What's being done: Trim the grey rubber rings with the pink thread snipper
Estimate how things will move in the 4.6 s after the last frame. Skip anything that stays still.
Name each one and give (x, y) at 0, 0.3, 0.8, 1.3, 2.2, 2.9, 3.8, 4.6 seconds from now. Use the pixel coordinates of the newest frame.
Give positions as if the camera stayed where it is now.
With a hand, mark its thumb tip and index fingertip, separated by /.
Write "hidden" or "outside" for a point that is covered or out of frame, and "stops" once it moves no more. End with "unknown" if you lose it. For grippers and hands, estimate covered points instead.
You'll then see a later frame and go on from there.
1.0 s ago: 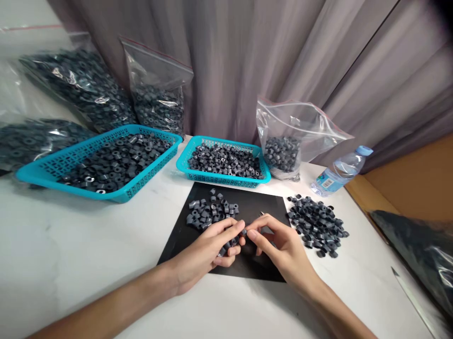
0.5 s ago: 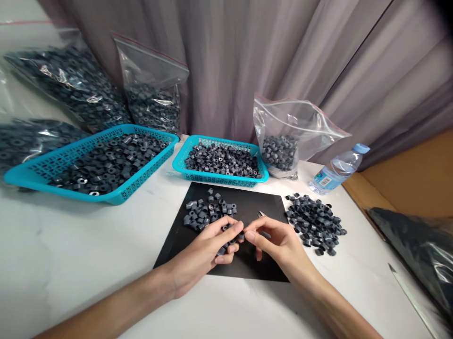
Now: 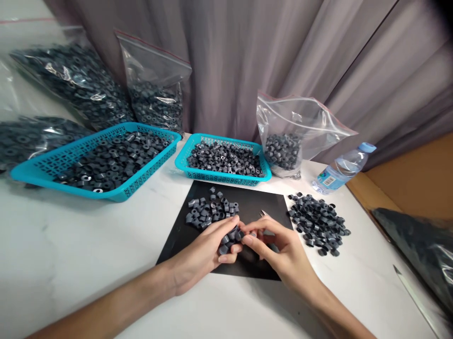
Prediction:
handful of grey rubber rings: (231, 239) (230, 238) (230, 243) (234, 244) (226, 230) hidden hidden hidden
left hand: (241, 218)/(245, 229) (240, 215)/(247, 232) (243, 221)/(245, 237) (247, 221)/(251, 239) (242, 215)/(231, 235) (305, 105)/(299, 114) (302, 121)/(295, 119) unknown
right hand: (247, 237)/(242, 233) (256, 233)/(257, 227) (256, 236)/(252, 232) (265, 228)/(254, 223) (256, 227)/(252, 234) (234, 250)/(233, 245) (217, 260)/(227, 254) (244, 239)/(241, 242)

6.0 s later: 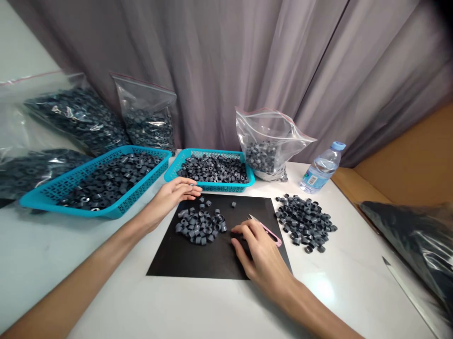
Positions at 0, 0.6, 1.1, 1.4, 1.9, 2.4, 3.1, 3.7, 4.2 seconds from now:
left hand: (197, 186)/(198, 184) (199, 198)/(209, 197) (191, 194)/(190, 200) (189, 197)/(188, 200) (189, 194)/(189, 199) (228, 219)/(230, 223) (238, 227)/(238, 228) (237, 222)/(246, 221) (230, 215)/(246, 228)
right hand: (236, 241)/(230, 236) (236, 204)/(227, 202) (225, 211)/(209, 208) (213, 211)/(191, 202) (209, 204)/(202, 205) (235, 226)/(231, 231) (243, 235)/(240, 227) (257, 225)/(254, 222) (248, 232)/(246, 231)

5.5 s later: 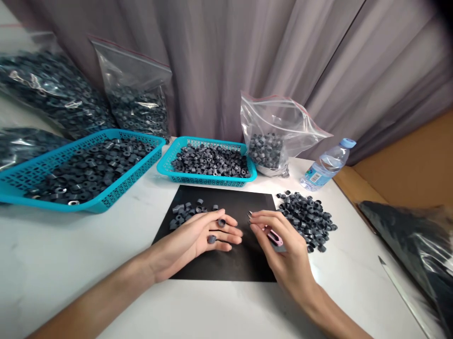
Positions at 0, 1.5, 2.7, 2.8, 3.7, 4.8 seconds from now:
small handful of grey rubber rings: (217, 231) (211, 218) hidden hidden (225, 238) (229, 246)
left hand: (226, 209)/(237, 224) (220, 207)/(230, 209) (243, 227)/(245, 232) (242, 226)/(244, 231) (236, 217)/(243, 229) (236, 219)/(243, 236)
right hand: (257, 230)/(250, 227) (236, 231)/(229, 228) (244, 235)/(244, 229) (246, 233)/(245, 229) (247, 233)/(244, 232) (247, 240)/(237, 232)

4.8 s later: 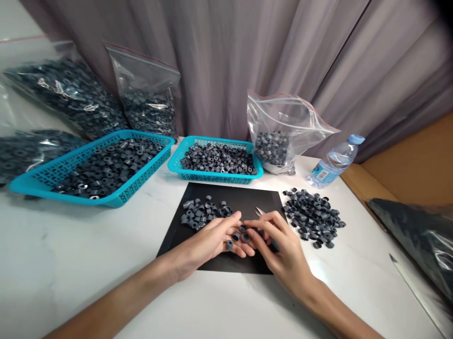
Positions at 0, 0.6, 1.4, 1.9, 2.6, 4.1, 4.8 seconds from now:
small handful of grey rubber rings: (237, 237) (237, 235) (239, 233) (240, 233) (235, 228) (230, 215) (233, 220)
left hand: (244, 212)/(250, 229) (242, 211)/(251, 224) (242, 211)/(255, 226) (247, 213)/(258, 229) (240, 210)/(251, 225) (229, 219)/(244, 207) (231, 212)/(248, 213)
right hand: (255, 232)/(245, 225) (258, 230)/(251, 227) (255, 229)/(244, 224) (257, 228)/(245, 223) (261, 221)/(251, 213) (250, 234)/(250, 236) (250, 233)/(252, 240)

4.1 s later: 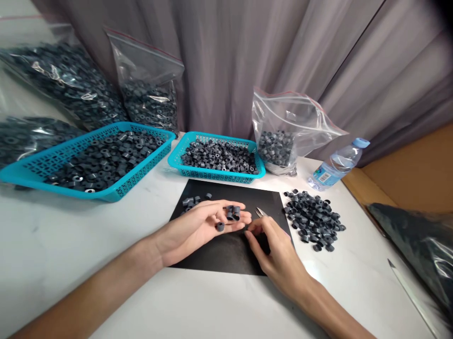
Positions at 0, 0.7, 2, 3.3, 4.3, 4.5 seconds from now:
small handful of grey rubber rings: (231, 215) (235, 219) (236, 224) hidden hidden hidden
grey rubber ring: hidden hidden (254, 227) (243, 223) (258, 214) (257, 217)
left hand: (230, 218)/(246, 207) (233, 211)/(250, 213) (236, 202)/(249, 216) (277, 95)/(301, 102) (267, 186)/(270, 183) (255, 232)/(259, 214)
right hand: (250, 235)/(251, 237) (250, 234)/(252, 241) (258, 226)/(260, 224) (249, 226)/(247, 224) (263, 215)/(262, 218) (265, 219)/(265, 220)

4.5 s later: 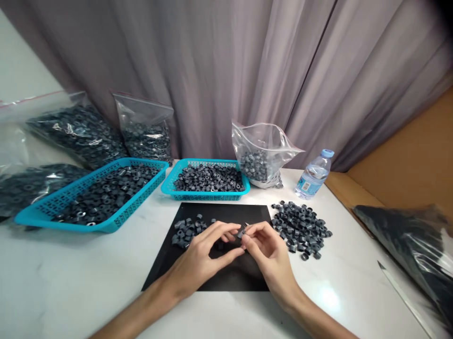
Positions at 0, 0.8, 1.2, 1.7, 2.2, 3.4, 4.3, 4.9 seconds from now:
grey rubber ring: (241, 234) (240, 240) (235, 244) (236, 244) (232, 240) hidden hidden hidden
left hand: (239, 248)/(243, 231) (230, 235)/(233, 230) (223, 227)/(237, 234) (231, 237)/(239, 235) (233, 239)/(236, 233) (252, 144)/(256, 143) (235, 253)/(237, 234) (239, 245)/(242, 235)
right hand: (246, 235)/(248, 235) (243, 247)/(243, 236) (240, 251)/(235, 243) (241, 250)/(235, 243) (248, 246)/(242, 233) (243, 243)/(237, 242) (239, 246)/(235, 242) (241, 251)/(240, 237)

